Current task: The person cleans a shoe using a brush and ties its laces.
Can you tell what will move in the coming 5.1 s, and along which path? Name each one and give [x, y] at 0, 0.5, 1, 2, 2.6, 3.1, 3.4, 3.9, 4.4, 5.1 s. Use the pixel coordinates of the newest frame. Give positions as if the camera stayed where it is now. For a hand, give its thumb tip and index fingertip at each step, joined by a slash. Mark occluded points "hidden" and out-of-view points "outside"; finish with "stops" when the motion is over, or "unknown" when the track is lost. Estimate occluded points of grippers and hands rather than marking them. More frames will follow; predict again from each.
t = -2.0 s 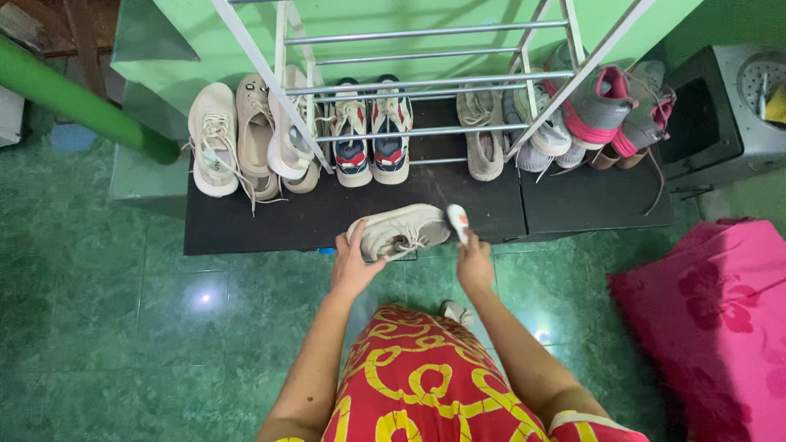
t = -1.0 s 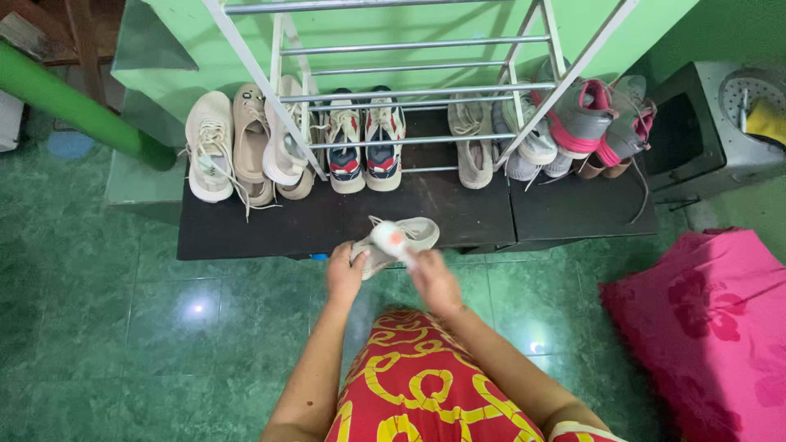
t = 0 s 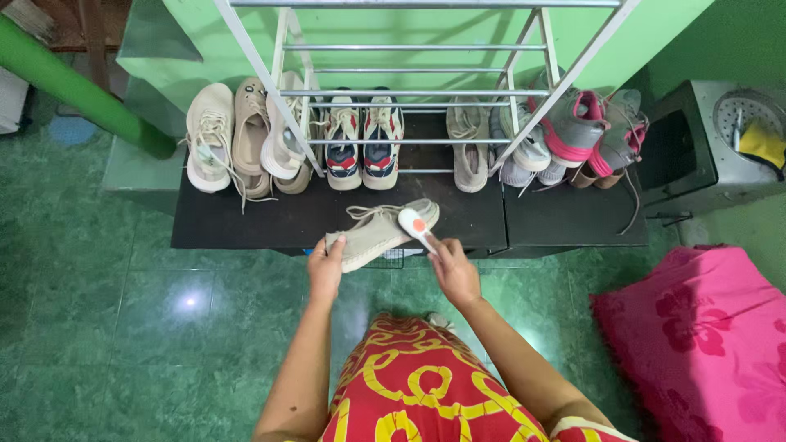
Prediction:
grey-beige knit sneaker: [381, 235] [384, 238] [382, 232] [391, 241] [390, 240] [377, 243] [374, 222] [405, 223] [384, 233] [358, 229]
white shoe brush: [418, 228] [460, 215] [450, 217] [401, 217] [430, 224] [429, 242] [427, 230] [449, 209] [423, 202] [382, 201]
left hand: [341, 238]/[343, 235] [344, 240]/[345, 239] [344, 241]/[342, 237] [377, 251]/[390, 239] [373, 264]/[381, 252] [352, 249]/[346, 238] [347, 241]/[334, 237] [397, 286]/[379, 271] [370, 226]/[355, 213] [346, 231]/[329, 217]
right hand: [439, 253]/[439, 234] [460, 238]/[464, 220] [453, 238]/[457, 227] [419, 240]/[419, 221] [442, 243]/[443, 228] [436, 256]/[437, 245] [418, 244]/[421, 253] [419, 232]/[425, 220] [405, 233]/[413, 218] [400, 226]/[398, 204]

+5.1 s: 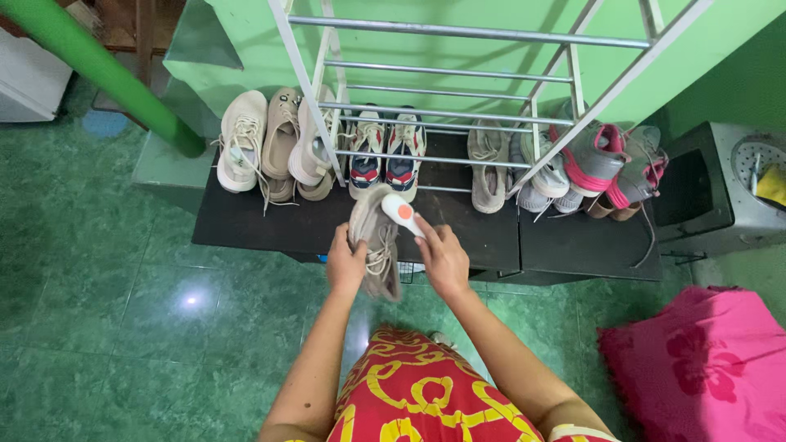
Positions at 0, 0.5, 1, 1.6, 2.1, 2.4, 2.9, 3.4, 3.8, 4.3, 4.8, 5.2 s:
grey-beige knit sneaker: [375, 241] [356, 222] [334, 220] [336, 229] [367, 240] [390, 250] [425, 243] [414, 243] [420, 248] [418, 248] [422, 247] [414, 242]
white shoe brush: [403, 215] [410, 231] [420, 229] [423, 229] [419, 232] [424, 244] [455, 250] [435, 258] [401, 250] [406, 249] [405, 251] [444, 242]
left hand: [363, 242]/[348, 226] [341, 231]/[325, 224] [320, 233]/[305, 231] [318, 240]/[310, 244] [344, 237]/[334, 231] [375, 237]/[359, 231] [429, 276]/[393, 250] [400, 275]/[380, 244] [387, 278]/[376, 248] [383, 276]/[379, 249] [384, 269]/[375, 243] [385, 264]/[392, 235]
right hand: [419, 241]/[419, 219] [422, 258]/[423, 237] [428, 252]/[430, 233] [433, 253]/[441, 232] [418, 250]/[425, 245] [418, 278]/[417, 263] [433, 275]/[440, 268] [418, 283]/[423, 274] [411, 276]/[414, 254] [427, 272]/[424, 257] [424, 274]/[427, 259] [455, 266]/[460, 249]

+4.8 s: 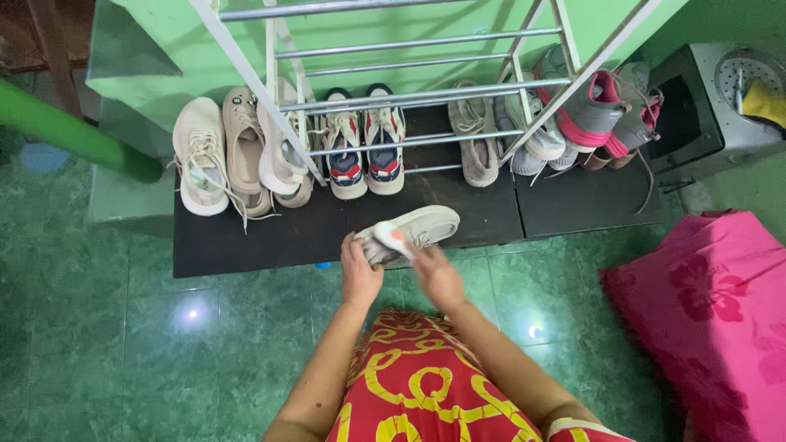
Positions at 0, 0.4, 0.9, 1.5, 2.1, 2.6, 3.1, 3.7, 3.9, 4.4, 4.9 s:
grey-beige knit sneaker: [411, 233] [403, 230] [402, 232] [404, 231] [397, 237] [399, 239] [418, 224] [430, 205] [425, 199] [431, 179] [445, 149]
white shoe brush: [395, 241] [434, 223] [466, 220] [401, 251] [444, 232] [470, 222] [517, 229] [530, 200] [531, 198] stops
left hand: [377, 264]/[363, 239] [377, 259]/[378, 227] [371, 252]/[375, 235] [371, 248]/[365, 240] [362, 243]/[366, 240] [361, 248]/[363, 245] [384, 237]/[383, 232] [400, 225]/[396, 219] [402, 225]/[396, 219] [425, 210]/[417, 213] [456, 190]/[439, 177]
right hand: [419, 261]/[420, 244] [449, 246]/[451, 227] [463, 243]/[470, 226] [422, 276]/[421, 254] [453, 256]/[456, 236] [475, 250]/[483, 229] [524, 232]/[516, 230] [526, 205]/[534, 199] [525, 201]/[527, 195] [508, 189]/[510, 179] [475, 168]/[478, 155]

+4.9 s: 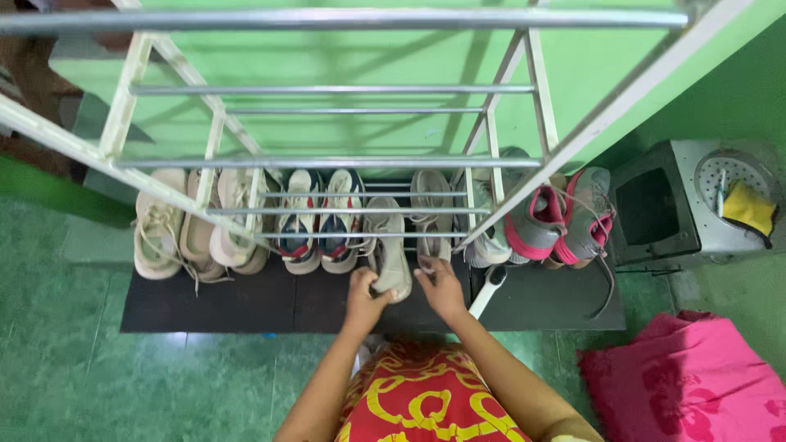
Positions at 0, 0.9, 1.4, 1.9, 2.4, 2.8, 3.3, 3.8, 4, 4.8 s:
grey-beige knit sneaker: [388, 247] [388, 219] [387, 216] [378, 222] stops
cream lace-up sneaker: [235, 219] [235, 219] [235, 219] [235, 219] [235, 219] [232, 216] [227, 216] [224, 216] [226, 213] [199, 267]
left hand: [394, 292]/[376, 277] [394, 271]/[394, 250] [392, 270]/[395, 240] [362, 271]/[355, 269] [246, 298]/[211, 281] [220, 303]/[192, 275] [208, 282]/[183, 261] [184, 273]/[171, 256] [181, 271]/[173, 257] [204, 297]/[162, 272]
right hand: [417, 271]/[423, 256] [429, 270]/[430, 259] [427, 263]/[429, 253] [380, 274]/[377, 260] [270, 301]/[262, 283] [232, 278]/[233, 247] [223, 256]/[219, 245] [221, 252]/[225, 247] [226, 254]/[223, 247] [202, 325]/[183, 317]

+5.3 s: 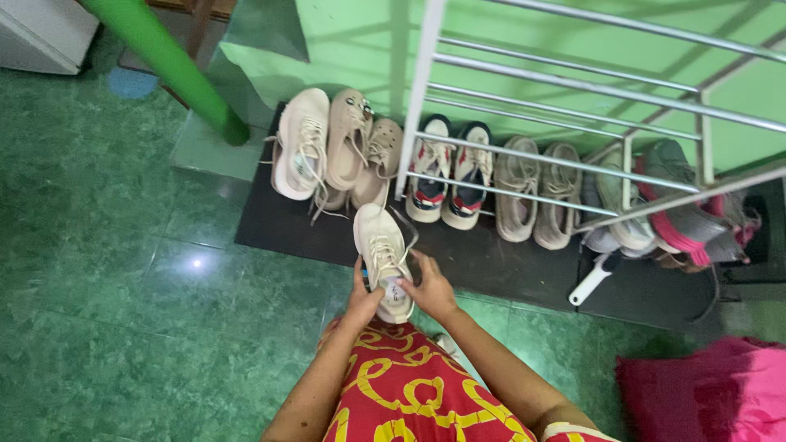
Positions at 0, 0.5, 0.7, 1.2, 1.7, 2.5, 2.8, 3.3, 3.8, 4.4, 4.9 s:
cream lace-up sneaker: [383, 260] [448, 287] [458, 284] [466, 286] stops
left hand: [381, 290]/[357, 256] [449, 315]/[431, 275] [455, 308]/[452, 275] [472, 274]/[472, 276] [488, 271]/[489, 276] [498, 269]/[503, 263] [492, 266]/[489, 260] [439, 281]/[435, 286] [469, 290]/[458, 285] [467, 280]/[466, 283] [476, 264]/[479, 269]
right hand: [401, 282]/[415, 251] [472, 316]/[481, 279] [484, 312]/[488, 280] [485, 288]/[497, 271] [500, 252]/[497, 241] [493, 273]/[487, 278] [498, 265]/[496, 266] [522, 287]/[529, 286] [492, 293]/[495, 289] [505, 280]/[508, 294] [496, 267]/[490, 273]

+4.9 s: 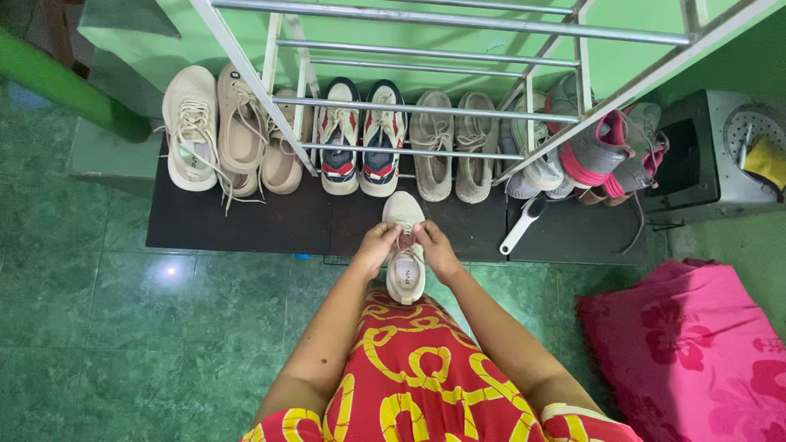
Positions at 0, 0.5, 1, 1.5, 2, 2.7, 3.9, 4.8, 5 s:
left hand: [398, 227]/[403, 231] [404, 235]/[406, 227] [408, 234]/[407, 233] [401, 231]/[402, 228] [402, 242]/[400, 235] [395, 250]/[392, 243] [367, 256]/[364, 253] [405, 247]/[384, 235] [410, 251]/[385, 237]
right hand: [415, 227]/[412, 234] [406, 237]/[405, 230] [408, 236]/[405, 226] [410, 241]/[408, 235] [411, 240]/[410, 233] [420, 240]/[416, 230] [432, 246]/[427, 242] [491, 240]/[499, 224] [499, 239]/[508, 218]

